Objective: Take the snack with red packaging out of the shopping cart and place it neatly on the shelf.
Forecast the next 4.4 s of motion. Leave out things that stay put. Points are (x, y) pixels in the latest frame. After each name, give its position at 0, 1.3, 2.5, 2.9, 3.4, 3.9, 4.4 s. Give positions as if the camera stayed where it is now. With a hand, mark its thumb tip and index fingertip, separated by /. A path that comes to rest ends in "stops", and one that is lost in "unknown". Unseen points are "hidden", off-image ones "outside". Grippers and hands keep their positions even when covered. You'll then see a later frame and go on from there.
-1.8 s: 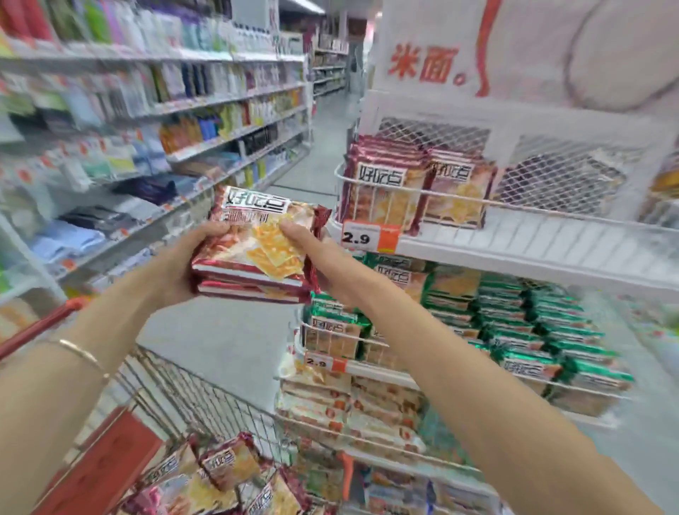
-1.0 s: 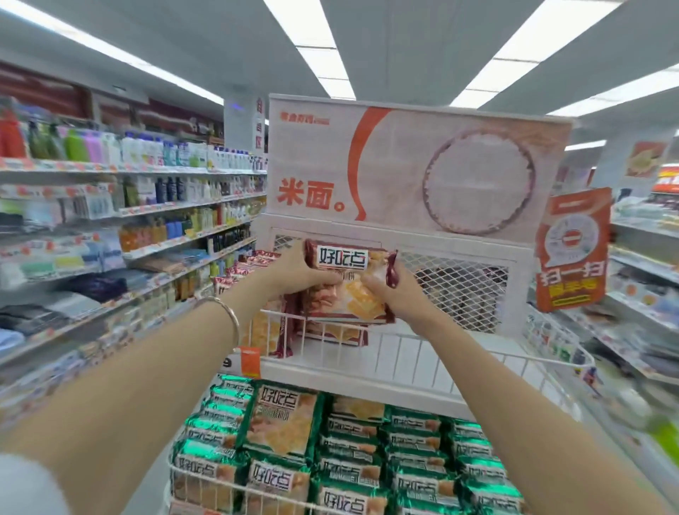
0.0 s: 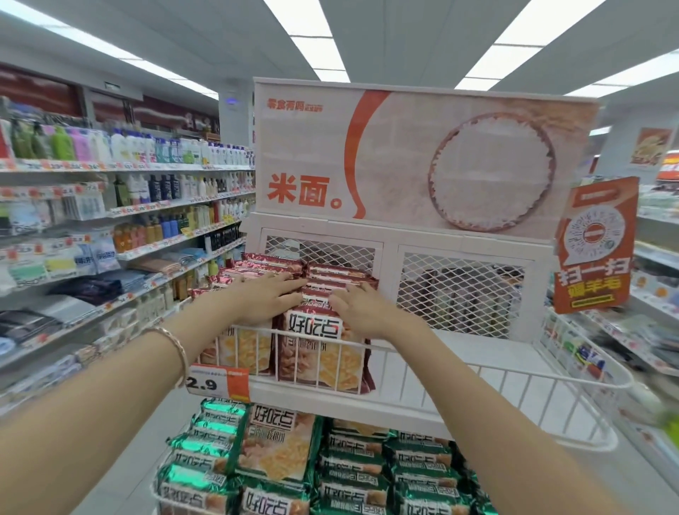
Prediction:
left hand: (297, 298)/(306, 283) outside outside outside outside outside outside
right hand: (331, 295)/(333, 289) outside outside outside outside outside outside

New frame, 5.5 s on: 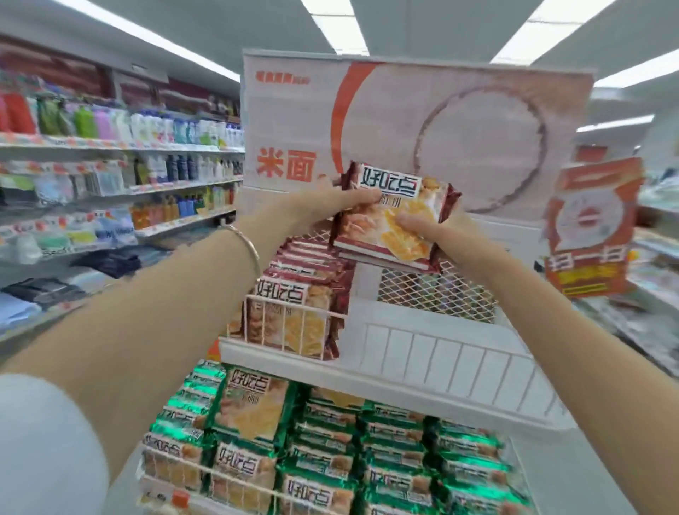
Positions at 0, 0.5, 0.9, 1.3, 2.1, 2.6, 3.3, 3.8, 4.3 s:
stack of red snack packs: (390, 218) (389, 290) (386, 293) (385, 293) (394, 280) stops
left hand: (381, 200)/(374, 200) (366, 292)/(370, 250) (368, 289)/(370, 257) (366, 291)/(369, 246) (212, 239)/(212, 236) outside outside outside outside
right hand: (388, 218)/(399, 201) (404, 307)/(416, 263) (403, 295)/(401, 291) (389, 322)/(381, 255) (266, 246)/(269, 217) outside outside outside outside

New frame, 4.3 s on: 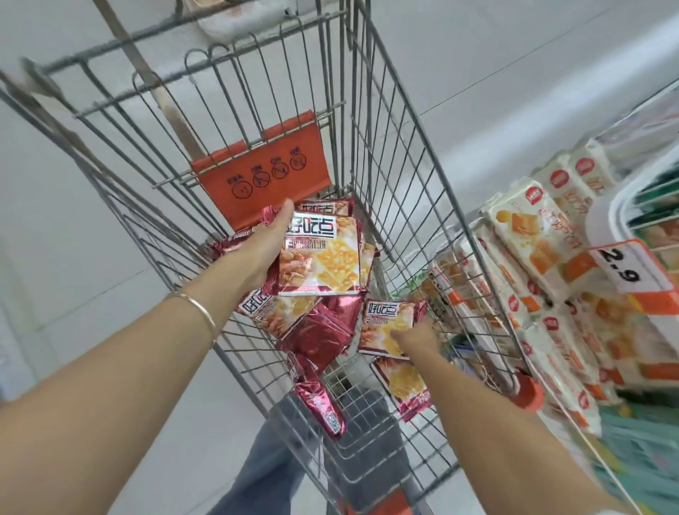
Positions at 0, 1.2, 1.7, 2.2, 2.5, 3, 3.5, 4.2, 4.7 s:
right hand: (387, 332)/(425, 326) outside unknown

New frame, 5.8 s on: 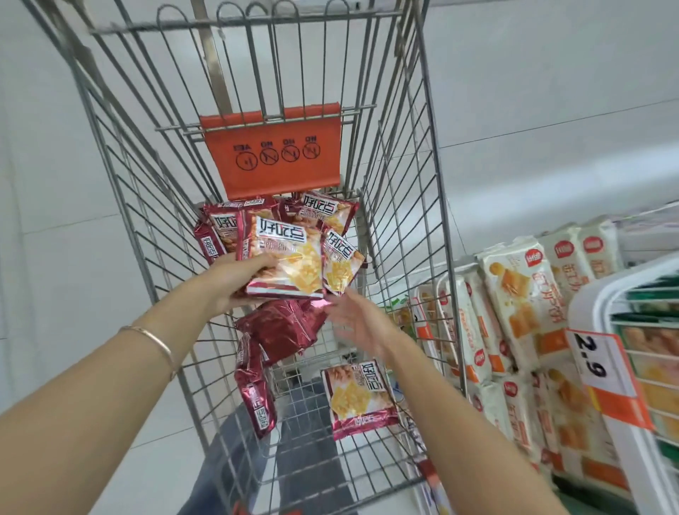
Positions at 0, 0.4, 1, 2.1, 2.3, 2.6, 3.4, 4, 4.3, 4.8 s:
stack of red snack packs: (281, 257) (270, 283) (267, 267) outside hidden hidden hidden hidden hidden hidden
red snack pack: (360, 397) (356, 398) (337, 317) hidden hidden hidden hidden hidden hidden hidden
left hand: (280, 269)/(274, 270) (263, 301)/(258, 292) (276, 246)/(241, 257) unknown
right hand: (335, 298)/(324, 307) (348, 387)/(380, 368) (343, 318)/(354, 282) unknown

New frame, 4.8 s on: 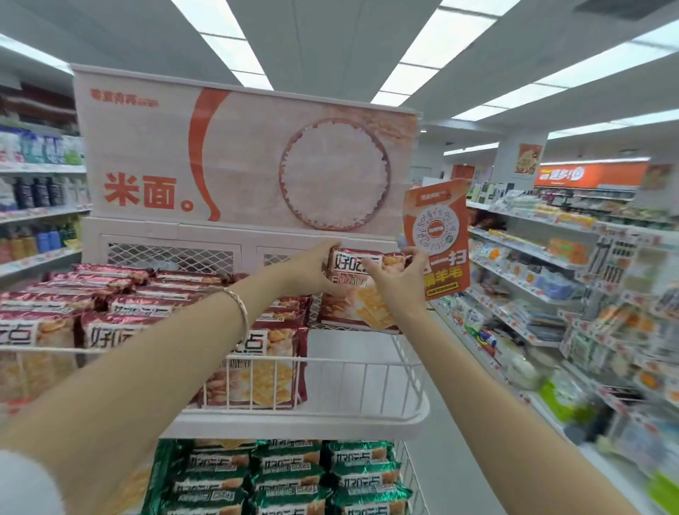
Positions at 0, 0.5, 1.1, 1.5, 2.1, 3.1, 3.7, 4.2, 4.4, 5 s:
red snack pack: (363, 290) (340, 318) (343, 316) (341, 316) (352, 309) stops
left hand: (351, 296)/(346, 251) (330, 317)/(320, 283) (334, 297)/(354, 280) (332, 310)/(341, 298) (173, 277)/(172, 278) unknown
right hand: (365, 262)/(399, 250) (358, 313)/(359, 284) (365, 335)/(345, 289) (374, 351)/(347, 303) (253, 295)/(255, 281) outside outside outside outside outside

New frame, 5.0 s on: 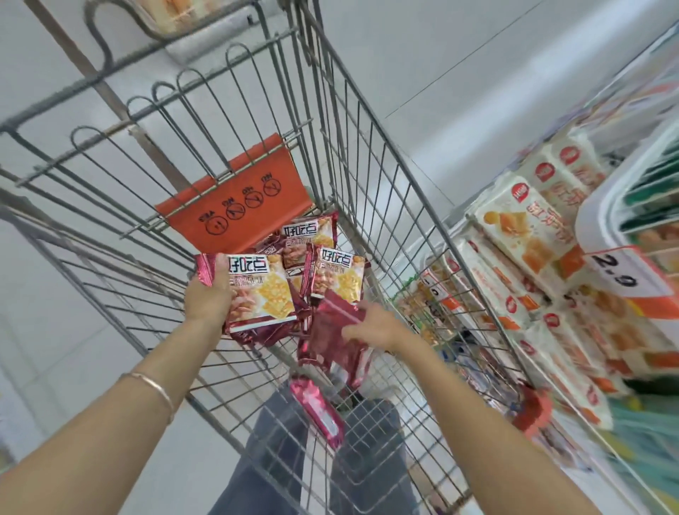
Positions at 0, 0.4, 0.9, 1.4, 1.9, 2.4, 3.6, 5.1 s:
stack of red snack packs: (253, 291) (284, 276) (304, 277) (365, 261) hidden hidden hidden hidden
left hand: (221, 249)/(234, 270) (244, 236)/(236, 258) (294, 281)/(285, 283) (398, 297)/(343, 262) unknown
right hand: (344, 340)/(349, 324) (295, 288)/(305, 269) (324, 268)/(360, 240) (402, 248)/(373, 257) unknown

